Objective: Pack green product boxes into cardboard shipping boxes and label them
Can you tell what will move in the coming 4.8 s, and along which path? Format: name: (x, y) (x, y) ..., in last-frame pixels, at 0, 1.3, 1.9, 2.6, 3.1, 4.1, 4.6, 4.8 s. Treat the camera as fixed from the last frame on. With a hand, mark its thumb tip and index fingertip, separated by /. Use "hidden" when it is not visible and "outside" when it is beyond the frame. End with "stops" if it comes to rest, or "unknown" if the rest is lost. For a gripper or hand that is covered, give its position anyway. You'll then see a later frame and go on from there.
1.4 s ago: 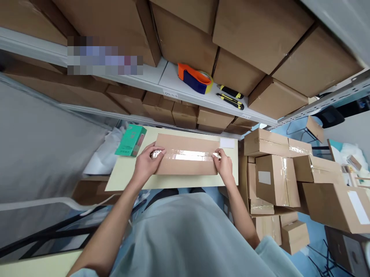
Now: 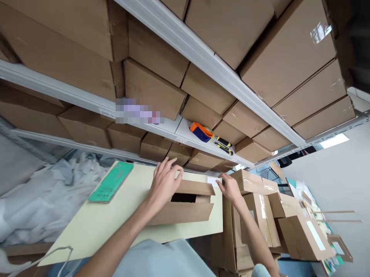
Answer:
orange and blue tape dispenser: (201, 132) (199, 154) (193, 176) (186, 191) (192, 198) (204, 215) (206, 188) (203, 189)
left hand: (179, 173)/(181, 174) (193, 171)/(192, 171) (184, 194)/(186, 195) (162, 199)/(167, 190) (170, 205)/(176, 209) (121, 217)/(113, 222) (139, 200)/(139, 207) (139, 196)/(138, 202)
right hand: (217, 181)/(216, 179) (199, 166)/(196, 163) (191, 183)/(188, 185) (181, 211)/(192, 199) (190, 215)/(197, 203) (202, 228)/(214, 219) (205, 194)/(214, 194) (201, 194)/(209, 196)

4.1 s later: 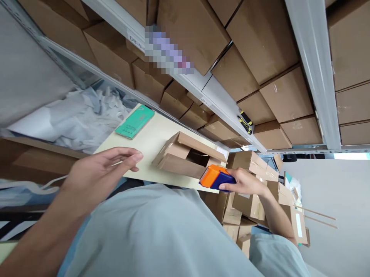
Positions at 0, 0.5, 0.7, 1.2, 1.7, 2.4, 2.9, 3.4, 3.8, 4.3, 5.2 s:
long brown cardboard shipping box: (190, 158) (190, 158) (190, 158) (190, 158) (190, 158) (189, 157) (192, 158) (197, 161) (194, 160) (191, 161) (198, 159)
orange and blue tape dispenser: (217, 178) (223, 156) (218, 155) (210, 157) (208, 160) (208, 163) (211, 162) (240, 177) (240, 180) (237, 176) (232, 171)
left hand: (150, 154)/(140, 156) (165, 144)/(161, 151) (164, 141)/(160, 146) (164, 136)/(159, 144) (164, 143)/(160, 146) (180, 142)/(177, 136) (176, 142)/(175, 137) (177, 143)/(176, 138) (178, 144)/(175, 141) (177, 145)/(173, 143) (186, 145)/(177, 131)
right hand: (216, 189)/(225, 185) (224, 161)/(229, 165) (219, 160)/(224, 164) (210, 161)/(214, 165) (207, 163)/(210, 168) (207, 167)/(211, 171) (209, 168)/(213, 172) (239, 181)/(242, 187) (240, 184)/(242, 189) (238, 180)/(237, 182) (231, 174)/(234, 178)

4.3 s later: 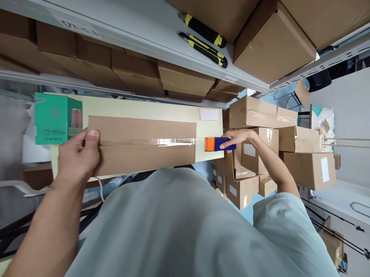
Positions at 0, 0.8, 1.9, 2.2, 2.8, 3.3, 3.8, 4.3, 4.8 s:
long brown cardboard shipping box: (145, 145) (146, 142) (105, 156) (105, 156) (143, 144) (147, 142) (146, 142) (147, 145) (142, 133)
orange and blue tape dispenser: (220, 144) (218, 137) outside outside stops
left hand: (96, 134)/(101, 132) (96, 132)/(69, 114) (119, 55)/(104, 9) (63, 110)/(52, 83) (107, 136)/(105, 129) (131, 134)/(95, 110) (111, 140)/(85, 117) (102, 142)/(100, 128) (79, 156)/(108, 156)
right hand: (220, 151)/(225, 150) (216, 141)/(223, 144) (124, 3)/outside (140, 27)/outside (181, 135)/(198, 125) (167, 134)/(187, 116) (185, 136)/(201, 122) (188, 140)/(190, 129) (183, 156)/(187, 150)

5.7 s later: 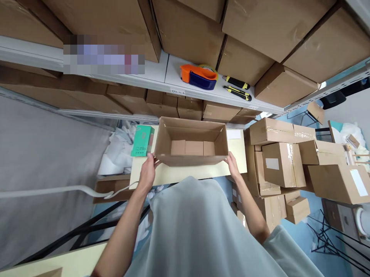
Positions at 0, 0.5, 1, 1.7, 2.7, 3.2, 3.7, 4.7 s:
long brown cardboard shipping box: (193, 142) (192, 148) (187, 148) (146, 204) outside outside stops
left hand: (149, 151)/(161, 151) (166, 150)/(161, 144) (154, 148)/(152, 142) (93, 253)/(87, 242) outside unknown
right hand: (227, 153)/(221, 153) (220, 151)/(222, 149) (227, 149)/(231, 156) (205, 159)/(211, 158) outside outside outside outside

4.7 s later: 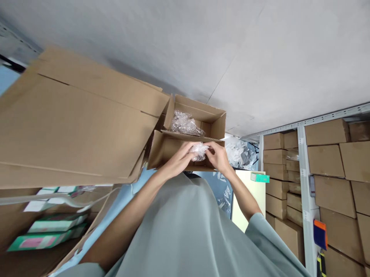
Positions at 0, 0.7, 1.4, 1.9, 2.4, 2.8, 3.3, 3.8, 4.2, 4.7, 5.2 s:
small bubble wrap piece: (199, 151) (202, 157) (189, 154) (189, 154) (189, 154) (189, 154) hidden hidden hidden hidden hidden
larger bubble wrap sheet: (188, 125) (188, 125) (188, 125) (187, 124) (193, 123) (198, 122) (201, 138) (197, 154) (191, 152) (186, 155) (186, 157)
left hand: (197, 152)/(198, 147) (203, 159)/(202, 157) (189, 152)/(191, 150) (179, 129)/(182, 126) (176, 133)/(178, 129) (180, 134)/(181, 127) (198, 135)/(197, 128) (187, 158)/(180, 156) (173, 149)/(167, 149) (167, 150)/(167, 146) (156, 153)/(156, 145)
right hand: (204, 151)/(200, 148) (202, 157)/(204, 156) (205, 155)/(204, 147) (190, 130)/(192, 125) unknown

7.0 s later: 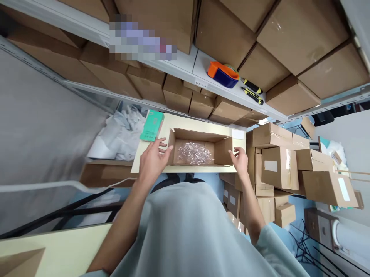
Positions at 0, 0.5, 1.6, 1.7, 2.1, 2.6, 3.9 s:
long brown cardboard shipping box: (200, 148) (199, 151) (199, 151) (199, 151) (199, 151) (199, 151) (192, 153)
green product box: (152, 125) (148, 124) (145, 106) (156, 109) (200, 144) (195, 150) (186, 154)
larger bubble wrap sheet: (194, 153) (195, 156) (195, 156) (195, 156) (195, 156) (195, 156) (196, 162)
left hand: (169, 146)/(165, 139) (141, 139)/(127, 129) (129, 128)/(118, 108) (134, 128)/(128, 105) (183, 151)/(193, 136) (180, 155)/(188, 149) (154, 163)/(150, 165)
right hand: (230, 148)/(232, 150) (177, 114)/(178, 109) (177, 110)/(169, 86) (186, 113)/(178, 82) (221, 152)/(217, 135) (210, 158)/(208, 147) (227, 149)/(227, 152)

